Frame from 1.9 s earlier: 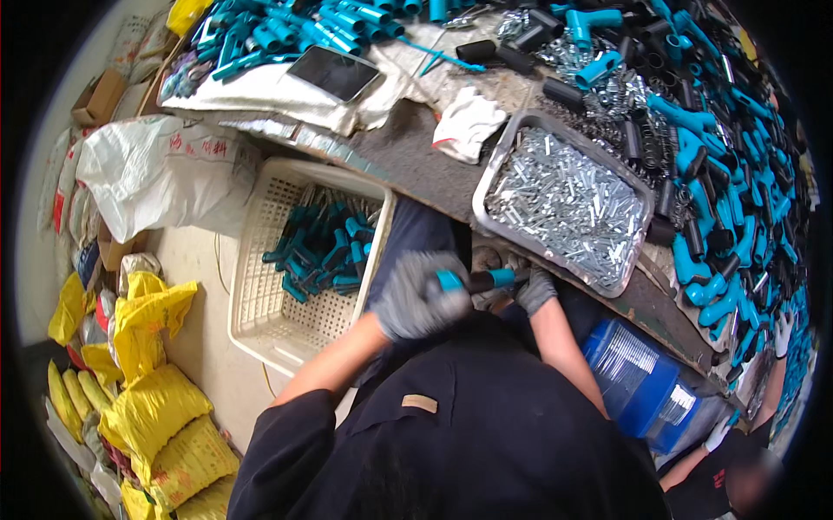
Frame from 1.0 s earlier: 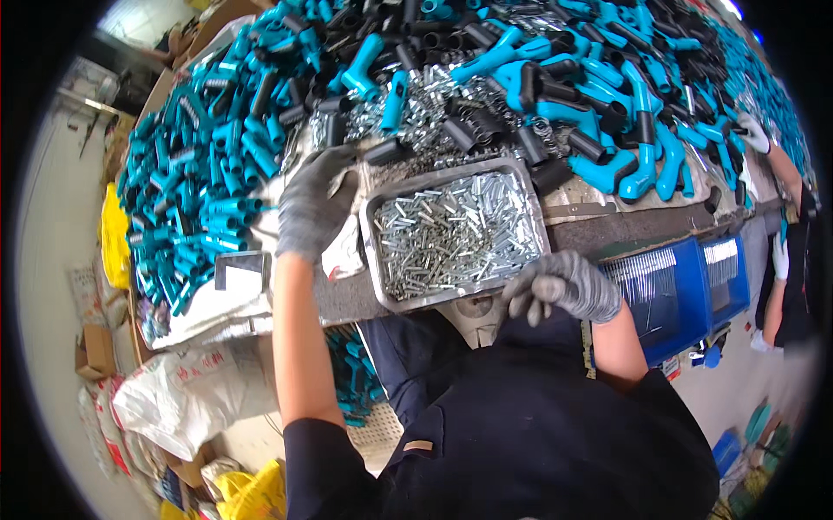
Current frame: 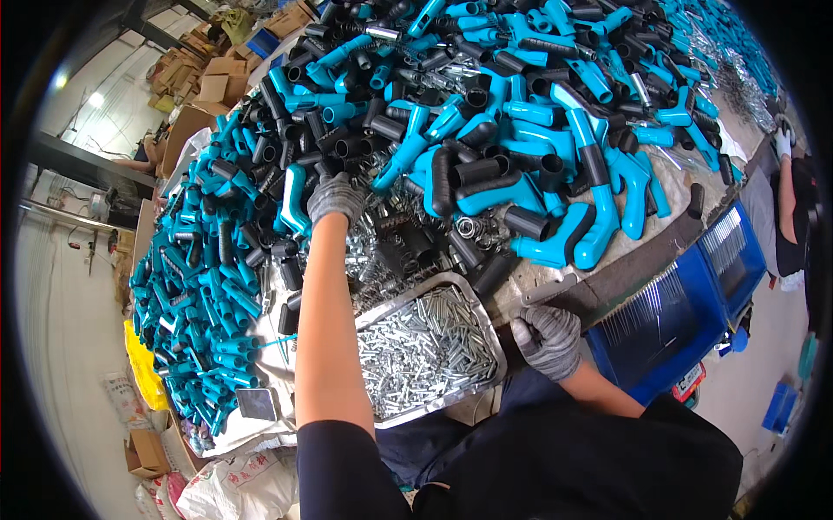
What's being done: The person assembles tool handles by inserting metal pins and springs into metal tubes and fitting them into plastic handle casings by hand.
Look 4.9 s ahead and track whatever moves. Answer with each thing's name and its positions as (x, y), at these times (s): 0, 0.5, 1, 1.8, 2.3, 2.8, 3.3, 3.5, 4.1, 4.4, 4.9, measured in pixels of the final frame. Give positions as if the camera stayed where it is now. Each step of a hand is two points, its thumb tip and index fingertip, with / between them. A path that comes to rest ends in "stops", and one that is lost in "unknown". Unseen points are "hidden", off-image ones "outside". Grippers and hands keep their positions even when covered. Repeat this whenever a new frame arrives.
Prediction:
metal tube: hidden hidden hidden hidden hidden (357, 153) (429, 406) (409, 397) (361, 387) (431, 410) (376, 373)
left hand: (361, 184)/(343, 169) (524, 331)/(557, 300) (348, 393)/(314, 372) (344, 397)/(324, 389) (352, 397)/(338, 391) (347, 408)/(329, 384) (434, 412)/(422, 387) (431, 405)/(415, 371) (374, 414)/(328, 378) (435, 422)/(423, 391) (383, 379)/(383, 366)
right hand: (515, 321)/(520, 315) (563, 302)/(527, 289) (468, 66)/(473, 71) (433, 77)/(446, 64) (454, 74)/(461, 58) (416, 197)/(408, 175) (461, 299)/(442, 328) (404, 385)/(395, 389) (441, 394)/(431, 375) (447, 394)/(452, 386) (416, 261)/(422, 227)

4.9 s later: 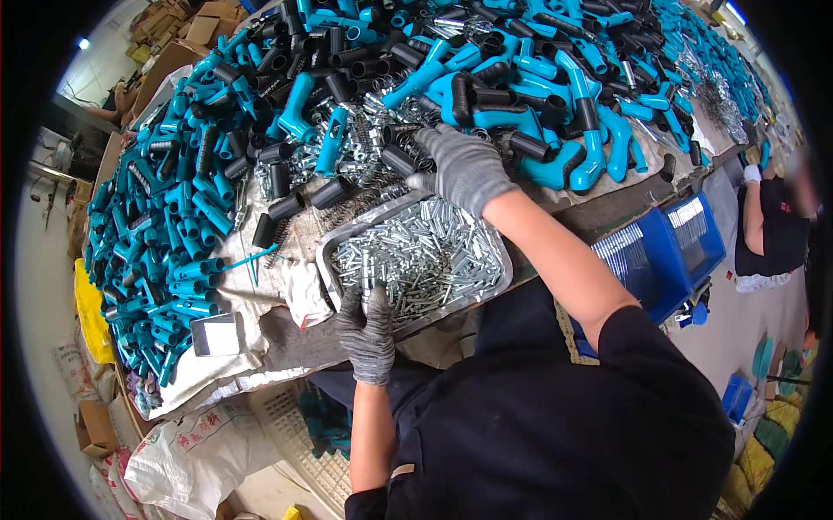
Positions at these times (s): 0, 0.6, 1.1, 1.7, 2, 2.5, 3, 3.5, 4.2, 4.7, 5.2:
metal tube: (366, 289) (373, 282) (372, 273) (352, 297) (361, 297) (358, 290) (424, 278) (380, 298) (403, 290) (401, 286) (399, 269)
thin metal rod: hidden hidden hidden hidden hidden hidden (452, 251) (398, 266) (434, 239) hidden hidden
left hand: (375, 292)/(371, 283) (379, 302)/(364, 284) (370, 292)/(372, 281) (345, 301)/(347, 288) (355, 298)/(362, 288) (345, 298)/(358, 286) (444, 297)/(435, 284) (381, 311)/(392, 311) (401, 313)/(385, 297) (402, 313)/(383, 291) (386, 291)/(392, 290)
right hand: (420, 169)/(428, 140) (455, 201)/(444, 183) (648, 162)/(647, 159) (575, 270)/(572, 267) (575, 271)/(573, 272) (616, 259)/(617, 255) (454, 264)/(448, 254) (483, 186)/(468, 191) (433, 237)/(425, 234) (424, 241)/(404, 239) (420, 219)/(406, 221)

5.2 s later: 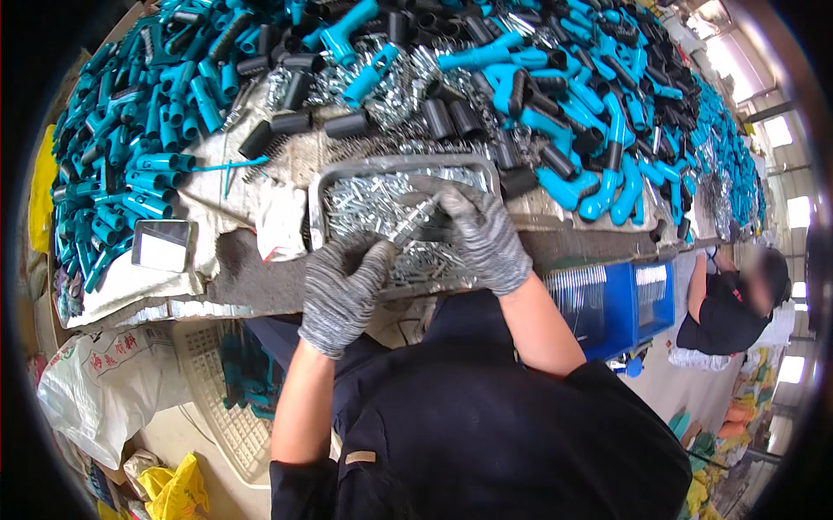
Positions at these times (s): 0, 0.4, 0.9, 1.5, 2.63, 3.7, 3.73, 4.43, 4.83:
metal tube: (405, 230) (406, 227) (404, 228) (427, 250) hidden hidden hidden hidden hidden
slotted teal casing: hidden hidden (318, 47) (501, 215) (386, 253) (375, 221) (376, 221) (393, 221) (448, 208)
left hand: (385, 249)/(388, 251) (394, 239)/(393, 239) (395, 239)/(394, 237) (407, 271)/(403, 271) (381, 279)/(378, 265) (381, 247)/(355, 220) (381, 247)/(357, 220) (399, 250)/(372, 218) (439, 247)/(420, 235)
right hand: (449, 187)/(425, 184) (359, 60)/(359, 34) (330, 52)/(318, 32) (527, 197)/(523, 191) (426, 224)/(417, 200) (400, 233)/(401, 222) (403, 232)/(404, 223) (409, 225)/(413, 217) (458, 212)/(435, 204)

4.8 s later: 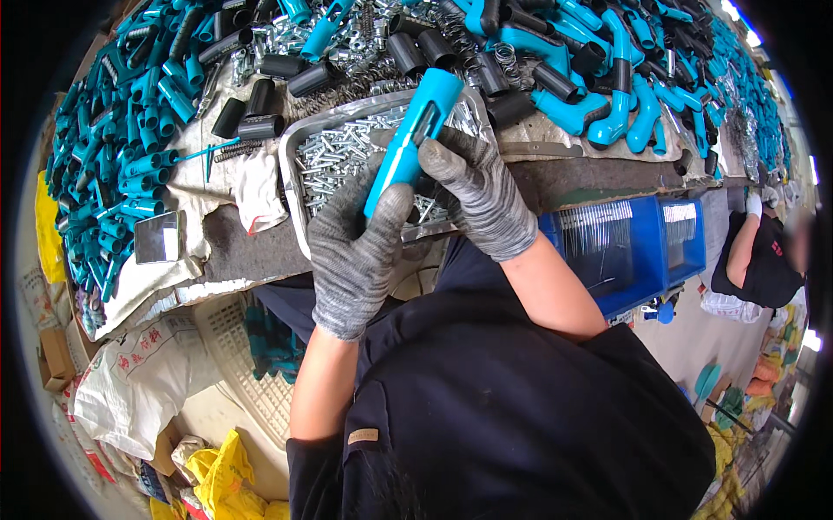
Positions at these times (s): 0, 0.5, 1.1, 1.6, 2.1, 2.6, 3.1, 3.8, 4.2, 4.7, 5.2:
metal tube: hidden (490, 219) (462, 252) (492, 236) (492, 247) (502, 255) (485, 277) (504, 198) (494, 246) (511, 237) (526, 229)
slotted teal casing: (414, 140) (489, 125) (417, 167) (462, 149) (446, 157) (456, 157) (468, 155) (519, 92) (437, 168) (471, 155) (499, 145)
black plastic sleeve: (260, 126) (260, 126) (260, 126) (260, 126) (260, 126) (260, 126) (260, 126) (290, 110) (322, 95) (490, 130) (504, 125)
left hand: (403, 185)/(393, 176) (378, 175)/(374, 163) (414, 173)/(408, 159) (382, 173)/(377, 161) (406, 170)/(401, 165) (444, 168)/(434, 171) (479, 181)/(463, 142) (294, 129)/(287, 106) (325, 99)/(323, 66) (502, 84)/(453, 90) (370, 34)/(359, 15)
right hand: (422, 142)/(402, 138) (523, 113)/(469, 117) (436, 166)/(413, 148) (478, 140)/(443, 152) (470, 140)/(425, 158) (493, 138)/(436, 169) (505, 143)/(432, 166) (541, 86)/(491, 88) (448, 173)/(427, 189) (481, 143)/(475, 105) (507, 138)/(478, 139)

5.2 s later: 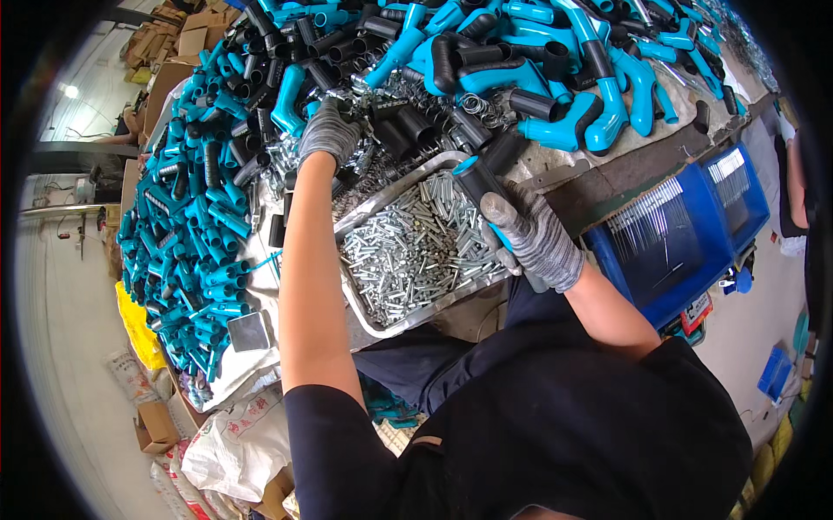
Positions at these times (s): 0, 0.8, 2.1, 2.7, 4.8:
slotted teal casing: (487, 205) (532, 189) (502, 245) (477, 245) hidden
black plastic sleeve: (483, 187) (524, 180) (473, 230) (447, 233) (445, 280)
teal pistol grip: hidden hidden (404, 196) (390, 214) (357, 230)
left hand: (360, 124)/(344, 108) (517, 129)/(521, 122) (409, 160)/(360, 156) (374, 173)/(334, 199) (308, 165)/(344, 146)
right hand: (485, 203)/(472, 202) (519, 211)/(528, 175) (465, 262)/(475, 215) (441, 267)/(460, 209) (467, 272)/(461, 280)

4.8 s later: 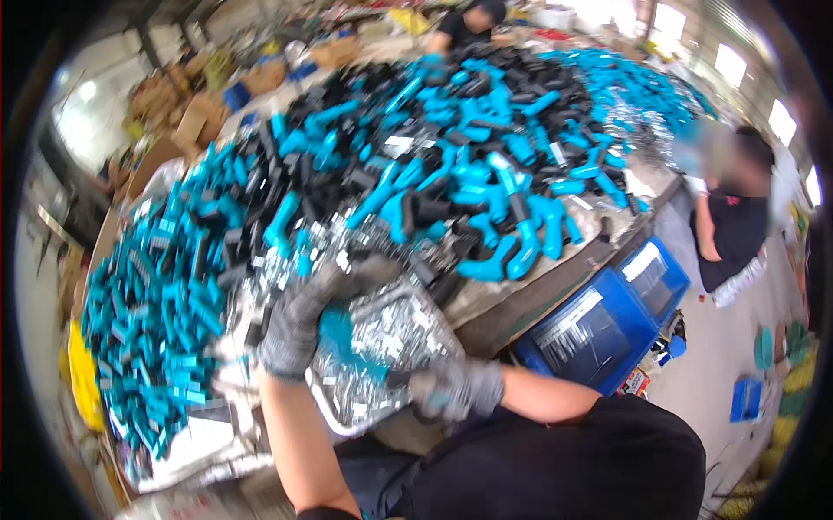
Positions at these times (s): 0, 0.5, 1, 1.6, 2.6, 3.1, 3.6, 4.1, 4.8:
metal tube: hidden (484, 436) (470, 413) (455, 386) (455, 426) (462, 430) (455, 439) (452, 425) (458, 420)
slotted teal casing: hidden (475, 394) (456, 417) (506, 385) (501, 400) (508, 403) (501, 416) (498, 407) (502, 397)
black plastic sleeve: (401, 381) (467, 367) (458, 381) (550, 383) (541, 376) (547, 376) (544, 392) (539, 387) (539, 376)
teal pistol grip: (338, 335) (405, 296) (403, 276) (627, 368) (601, 332) (605, 322) (609, 341) (597, 346) (591, 332)
left hand: (318, 279)/(337, 272) (369, 294)/(393, 253) (419, 308)/(445, 305) (234, 321)/(223, 323) (430, 447)/(423, 435) (436, 443)/(444, 452) (441, 458)/(430, 442) (431, 446)/(420, 420) (439, 438)/(422, 399)
right hand: (418, 374)/(413, 382) (494, 349)/(445, 386) (440, 427)/(436, 439) (490, 391)/(451, 371) (465, 435)/(449, 419) (472, 439)/(460, 422) (462, 450)/(449, 431) (463, 428)/(446, 410) (468, 415)/(454, 405)

